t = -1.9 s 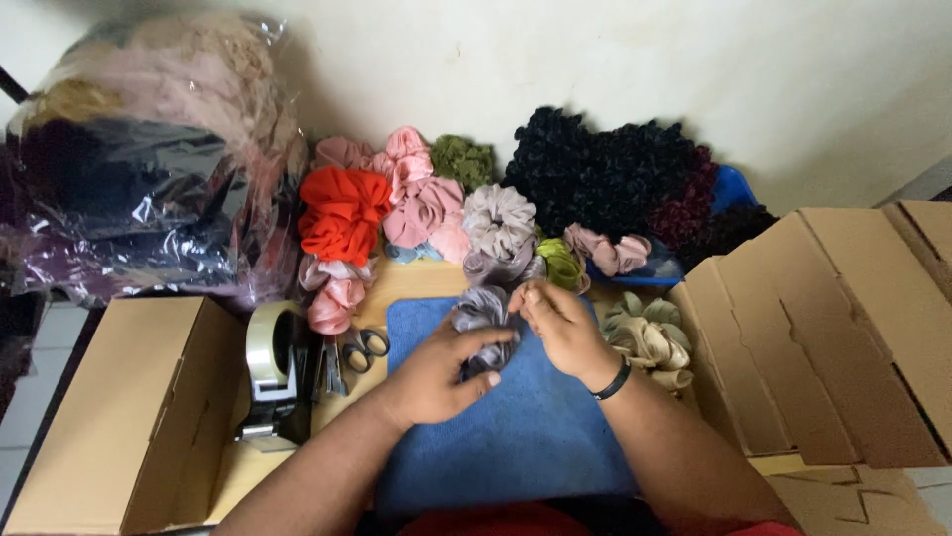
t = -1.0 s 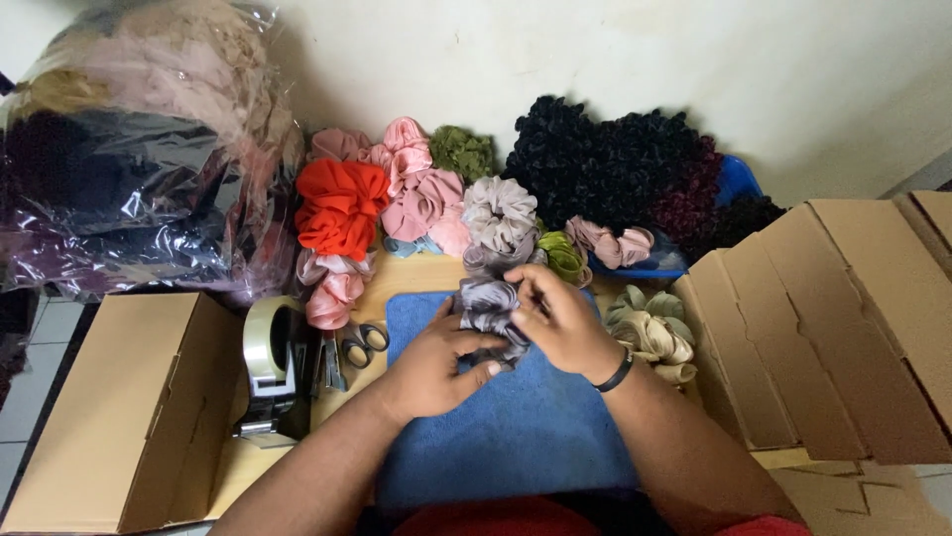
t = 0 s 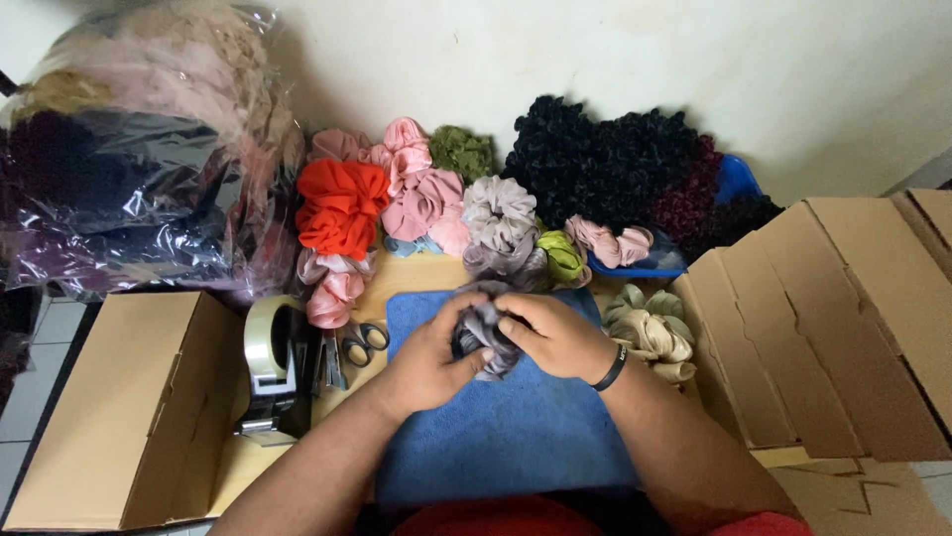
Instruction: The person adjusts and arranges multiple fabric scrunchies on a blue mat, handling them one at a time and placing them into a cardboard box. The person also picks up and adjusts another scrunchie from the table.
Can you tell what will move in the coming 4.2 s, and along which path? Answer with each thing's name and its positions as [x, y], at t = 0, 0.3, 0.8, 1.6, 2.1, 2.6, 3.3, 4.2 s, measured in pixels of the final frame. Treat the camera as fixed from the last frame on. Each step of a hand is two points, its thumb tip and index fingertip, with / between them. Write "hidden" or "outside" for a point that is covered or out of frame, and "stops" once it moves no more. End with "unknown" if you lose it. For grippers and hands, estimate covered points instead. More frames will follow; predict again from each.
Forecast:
left hand: [491, 355]/[487, 293] [486, 338]/[492, 300] [486, 354]/[485, 290] [490, 343]/[498, 298] [493, 356]/[507, 339] [498, 359]/[504, 307] [490, 360]/[487, 282] [495, 365]/[501, 298]
right hand: [506, 317]/[485, 315] [504, 315]/[486, 321] [508, 311]/[482, 312] [496, 331]/[478, 323] [515, 283]/[507, 268] [504, 337]/[490, 325] [503, 320]/[502, 319] [497, 325]/[498, 326]

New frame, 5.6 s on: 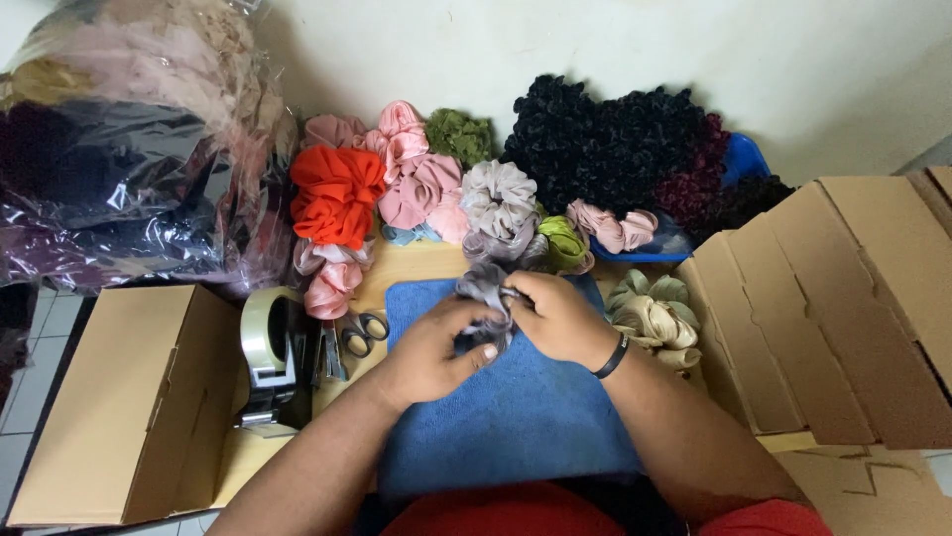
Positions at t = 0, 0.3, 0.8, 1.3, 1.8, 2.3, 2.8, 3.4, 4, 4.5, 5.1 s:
small black thread snips: [518, 296] [518, 302] [518, 313] [518, 316] [519, 319] [519, 322] [530, 283] [510, 306] hidden hidden [528, 284]
left hand: [495, 346]/[503, 310] [496, 333]/[501, 295] [487, 335]/[477, 260] [486, 329]/[501, 293] [480, 324]/[496, 287] [489, 340]/[498, 278] [494, 347]/[511, 296] [489, 330]/[505, 301] [491, 329]/[503, 298] [492, 345]/[494, 279] [493, 345]/[503, 296]
right hand: [509, 299]/[499, 295] [506, 312]/[488, 311] [500, 313]/[500, 315] [516, 277]/[519, 250] [522, 292]/[505, 308] [504, 317]/[499, 324] [508, 284]/[514, 261] [525, 282]/[511, 303] [506, 308]/[488, 308] [504, 298]/[498, 300] [507, 287]/[510, 271]

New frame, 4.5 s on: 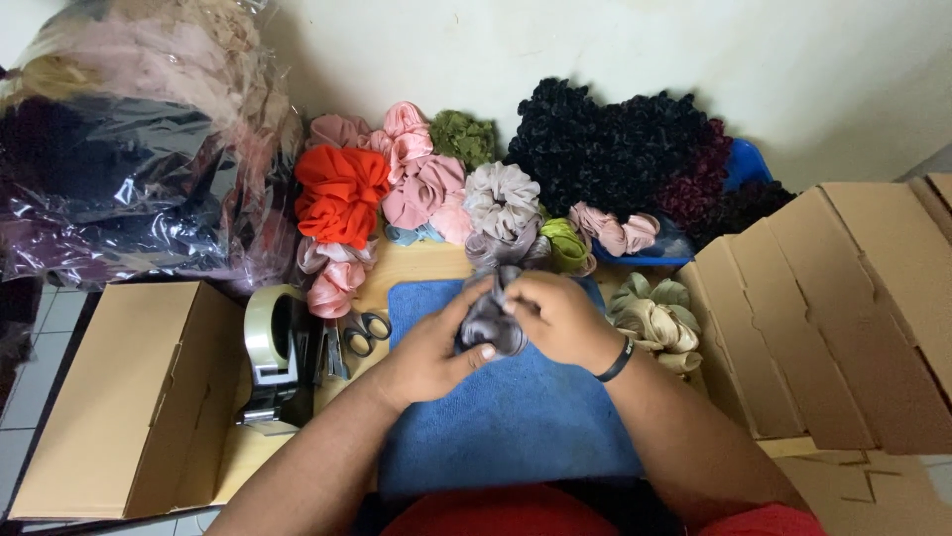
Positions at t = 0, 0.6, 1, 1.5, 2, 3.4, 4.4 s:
left hand: [495, 346]/[498, 280] [496, 345]/[506, 296] [491, 333]/[505, 292] [495, 346]/[496, 278] [489, 328]/[498, 302] [495, 345]/[511, 296] [467, 312]/[477, 294]
right hand: [507, 299]/[500, 301] [510, 289]/[513, 272] [523, 301]/[505, 306] [515, 307]/[507, 300] [527, 295]/[511, 300] [530, 263]/[520, 253] [529, 281]/[513, 279]

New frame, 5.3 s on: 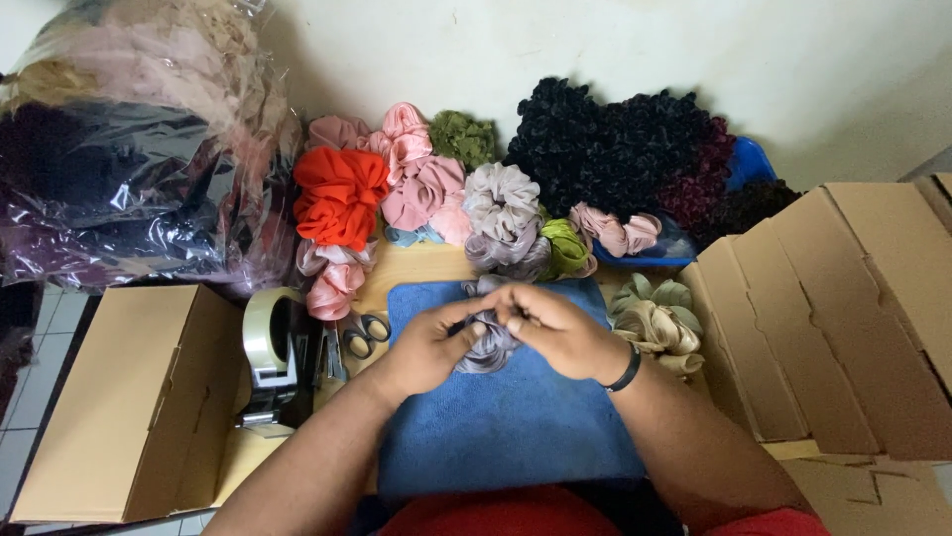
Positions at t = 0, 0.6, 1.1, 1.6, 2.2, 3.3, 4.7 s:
grey satin scrunchie: [485, 326] [470, 293] [491, 322] [484, 304] [479, 312] stops
small black thread snips: [522, 289] [519, 297] [518, 292] [522, 277] hidden [525, 307] [517, 316]
left hand: [484, 329]/[498, 299] [452, 297]/[457, 298] [477, 334]/[494, 300] [482, 320]/[489, 293] [478, 325]/[470, 257] [481, 328]/[493, 319] [479, 327]/[482, 259]
right hand: [508, 324]/[497, 327] [505, 304]/[509, 299] [501, 302]/[498, 292] [535, 277]/[507, 286] [521, 292]/[499, 269] [509, 309]/[492, 297] [501, 317]/[482, 315]

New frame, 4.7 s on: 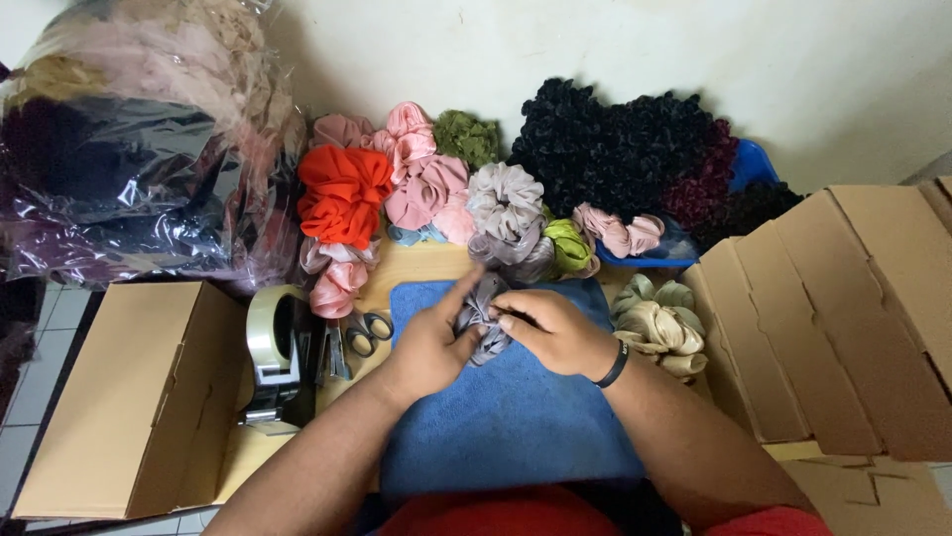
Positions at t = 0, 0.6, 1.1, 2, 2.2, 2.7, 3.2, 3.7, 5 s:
grey satin scrunchie: [483, 317] [483, 319] [479, 301] [478, 306] [476, 305] [470, 299] [486, 332] [485, 335] [495, 332]
small black thread snips: [519, 316] [505, 285] [531, 272] [532, 309] [533, 301] [518, 306] [528, 312] [542, 304] [536, 289]
left hand: [481, 326]/[485, 258] [484, 326]/[485, 302] [474, 319]/[488, 306] [481, 320]/[486, 292] [480, 319]/[484, 289] [472, 312]/[477, 285] [482, 334]/[487, 306] [483, 337]/[488, 313] [487, 339]/[490, 305]
right hand: [503, 317]/[484, 315] [516, 289]/[498, 287] [536, 279]/[513, 271] [513, 307]/[499, 291] [515, 299]/[502, 281] [512, 308]/[494, 289] [503, 316]/[500, 296] [516, 298]/[514, 307] [518, 298]/[511, 294]

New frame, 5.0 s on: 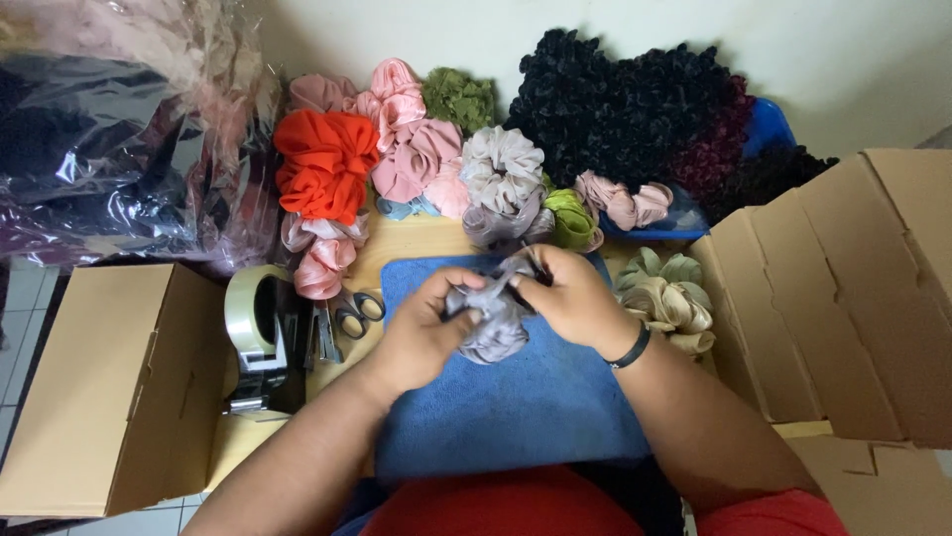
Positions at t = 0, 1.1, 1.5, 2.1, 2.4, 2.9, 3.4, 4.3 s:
grey satin scrunchie: [492, 314] [481, 307] [500, 315] [511, 310] [635, 344] [656, 386] [690, 342] [710, 370]
small black thread snips: [535, 268] [524, 293] [524, 299] [570, 466] [634, 504] [671, 423] [634, 407] [563, 376]
left hand: [484, 322]/[486, 285] [450, 312]/[458, 275] [493, 330]/[495, 284] [480, 272]/[493, 260] [601, 316]/[635, 298] [670, 341]/[683, 309] [687, 349]/[670, 282] [504, 334]/[502, 299]
right hand: [516, 278]/[510, 273] [493, 293]/[489, 295] [497, 300]/[491, 301] [544, 486]/[527, 463] [611, 512]/[592, 490] [639, 426]/[640, 387] [676, 388]/[721, 348] [556, 374]/[549, 369]

